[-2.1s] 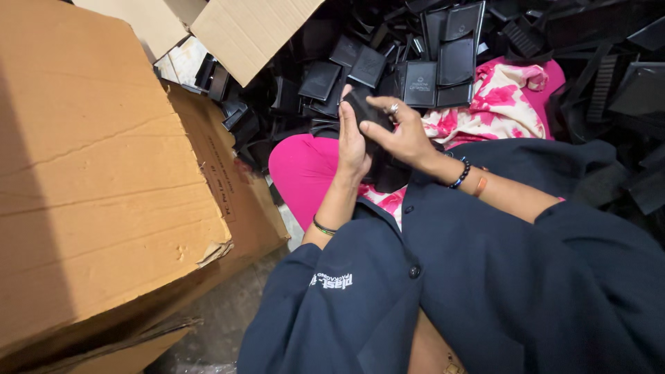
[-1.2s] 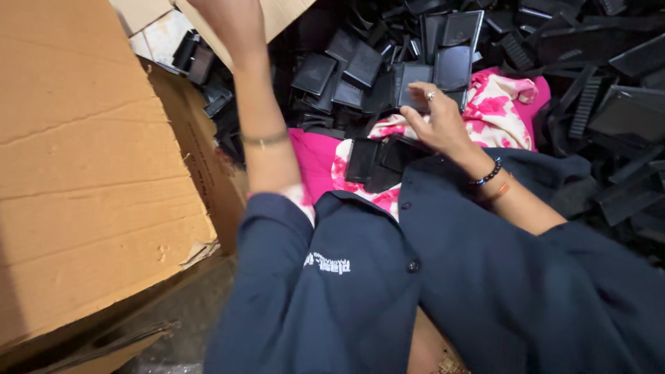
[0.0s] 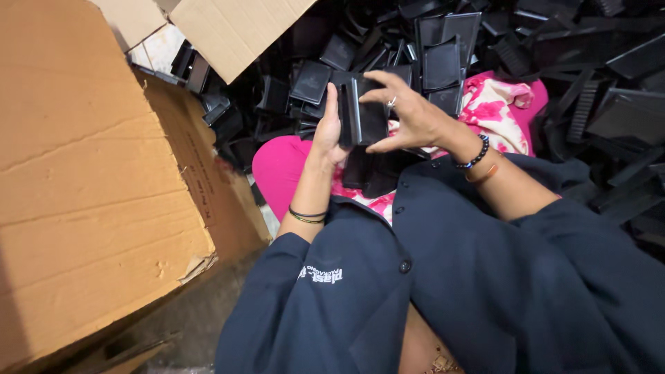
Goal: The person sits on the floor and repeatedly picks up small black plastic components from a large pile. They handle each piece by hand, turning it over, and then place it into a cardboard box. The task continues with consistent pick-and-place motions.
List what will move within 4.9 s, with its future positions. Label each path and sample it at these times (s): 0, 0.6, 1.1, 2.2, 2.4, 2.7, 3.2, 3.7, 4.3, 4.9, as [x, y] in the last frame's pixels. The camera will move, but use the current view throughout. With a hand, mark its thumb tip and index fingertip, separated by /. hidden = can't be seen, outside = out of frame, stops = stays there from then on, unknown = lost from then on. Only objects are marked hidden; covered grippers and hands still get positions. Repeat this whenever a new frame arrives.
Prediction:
black plastic lid with logo: [348, 112] [351, 117] [358, 116] [356, 99] hidden hidden hidden hidden hidden hidden
black plastic tray: [441, 64] [441, 64] [441, 64] [441, 64] [441, 64] [450, 81] [462, 104] [469, 118] [366, 115] [348, 119]
black plastic lid: [356, 169] [356, 169] [356, 169] [356, 169] [356, 169] [356, 169] [356, 169] [358, 157] [315, 122] [337, 126]
left hand: [330, 87]/[365, 90] [337, 89]/[371, 90] [342, 88]/[375, 92] [357, 108]/[336, 92] unknown
right hand: [372, 153]/[362, 98] [376, 154]/[368, 104] [379, 156]/[372, 105] [369, 134]/[368, 107] unknown

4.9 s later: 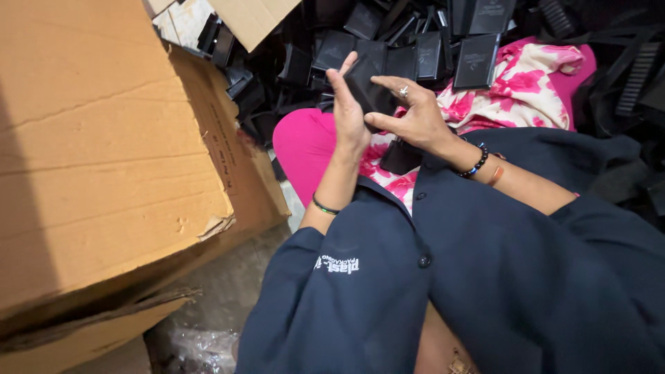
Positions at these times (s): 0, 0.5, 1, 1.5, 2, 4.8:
black plastic tray: [372, 91] [363, 105] hidden hidden hidden hidden
black plastic lid: [359, 93] [366, 117] hidden hidden hidden hidden
black plastic case: [421, 138] [421, 138] [421, 138] [411, 138] [415, 103] hidden
left hand: [328, 77]/[354, 55] [372, 102]/[359, 69] outside [394, 159]/[384, 140] [383, 79]/[412, 61] [405, 167]/[393, 143]
right hand: [370, 121]/[375, 81] [380, 115]/[381, 102] [453, 71]/[461, 55] [423, 138]/[427, 120] [426, 84]/[428, 80] unknown

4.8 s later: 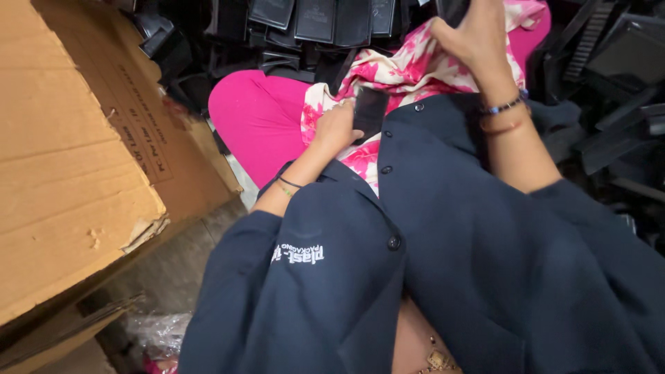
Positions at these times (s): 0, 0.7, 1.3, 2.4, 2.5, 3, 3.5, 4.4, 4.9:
black plastic tray: [369, 112] [314, 71] [318, 65] hidden hidden hidden hidden hidden hidden
black plastic lid with logo: hidden hidden hidden hidden hidden [348, 11] [280, 72] [317, 70] [313, 62]
black plastic tray: hidden hidden [357, 118] [357, 118] [357, 118] [357, 118] [356, 123] [340, 40] [326, 50]
left hand: [361, 131]/[349, 106] [281, 40]/[316, 29] [284, 35]/[310, 15] outside outside [347, 11]/outside [254, 47]/[306, 38] [280, 26]/[314, 21] [273, 22]/[311, 9]

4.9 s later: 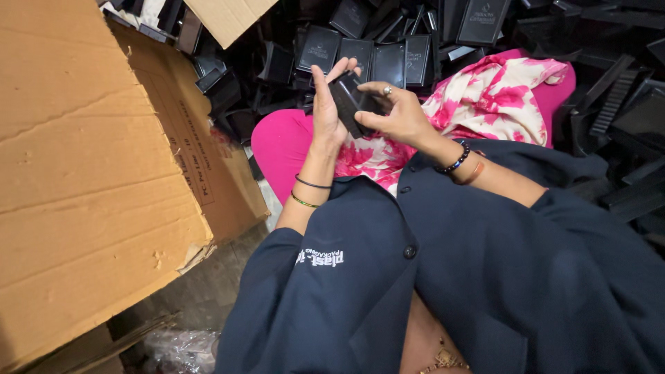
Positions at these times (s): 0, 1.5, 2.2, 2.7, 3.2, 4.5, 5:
black plastic lid: hidden hidden [341, 67] [370, 89] [347, 80] hidden hidden
black plastic tray: hidden hidden hidden outside [360, 47] hidden hidden
black plastic lid: hidden hidden hidden hidden hidden [416, 58] [360, 97]
left hand: [313, 72]/[346, 60] [411, 92]/[408, 82] [342, 53]/[331, 33] [364, 53]/[357, 53] [313, 38]/[352, 29] unknown
right hand: [358, 118]/[359, 88] [520, 54]/[542, 44] [583, 66]/[592, 57] outside [364, 75]/[371, 38] [409, 54]/[424, 56] [379, 87]/[388, 86]

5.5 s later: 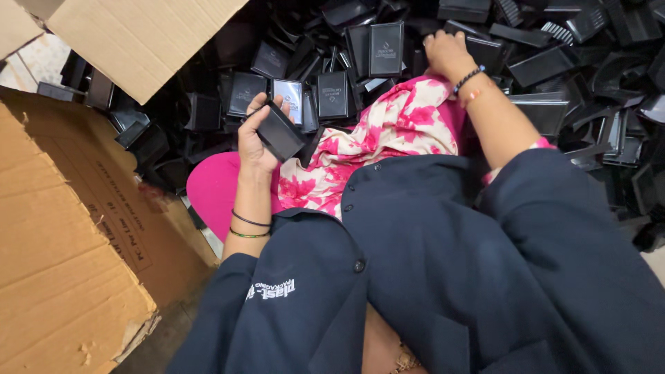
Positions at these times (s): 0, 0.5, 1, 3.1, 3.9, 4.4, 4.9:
black plastic lid: [279, 130] [302, 124] [282, 121] hidden hidden hidden hidden
black plastic tray: hidden [326, 88] [291, 95] hidden hidden hidden hidden
black ribbed plastic case: hidden hidden hidden outside [298, 91] [301, 89] hidden
left hand: [266, 110]/[260, 96] [297, 92]/[306, 87] [237, 81]/[275, 67] [290, 64]/[328, 70] [248, 68]/[290, 57] [253, 73]/[285, 75] unknown
right hand: [422, 73]/[425, 44] [319, 79]/[319, 55] [296, 114]/[293, 80] [415, 16]/outside [310, 106]/[309, 78] [314, 121]/[315, 93] [351, 85]/[355, 66]

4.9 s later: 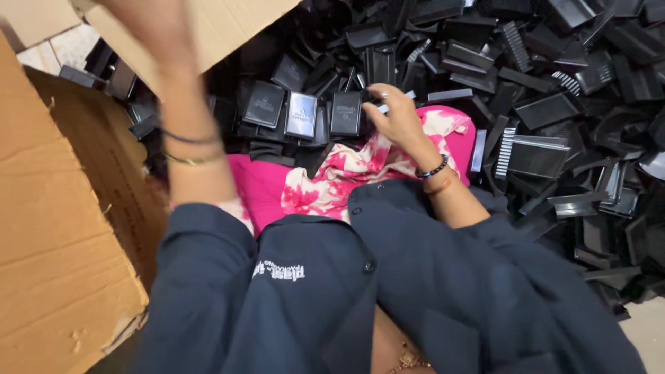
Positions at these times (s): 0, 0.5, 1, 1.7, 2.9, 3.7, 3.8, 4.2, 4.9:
black plastic lid: hidden [366, 39] [286, 94] [277, 125] outside hidden hidden hidden hidden
black ribbed plastic tray: hidden outside [364, 45] [346, 69] hidden hidden hidden hidden hidden
black plastic lid: hidden hidden hidden hidden hidden [294, 94] [283, 108] [285, 126] [301, 130]
black plastic tray: hidden hidden hidden hidden hidden hidden hidden outside [308, 113]
right hand: [365, 104]/[371, 87] outside [388, 68]/[382, 45] [334, 84]/[347, 53] [328, 117]/[334, 90] [336, 22]/[340, 13] outside outside [316, 125]/[313, 97]

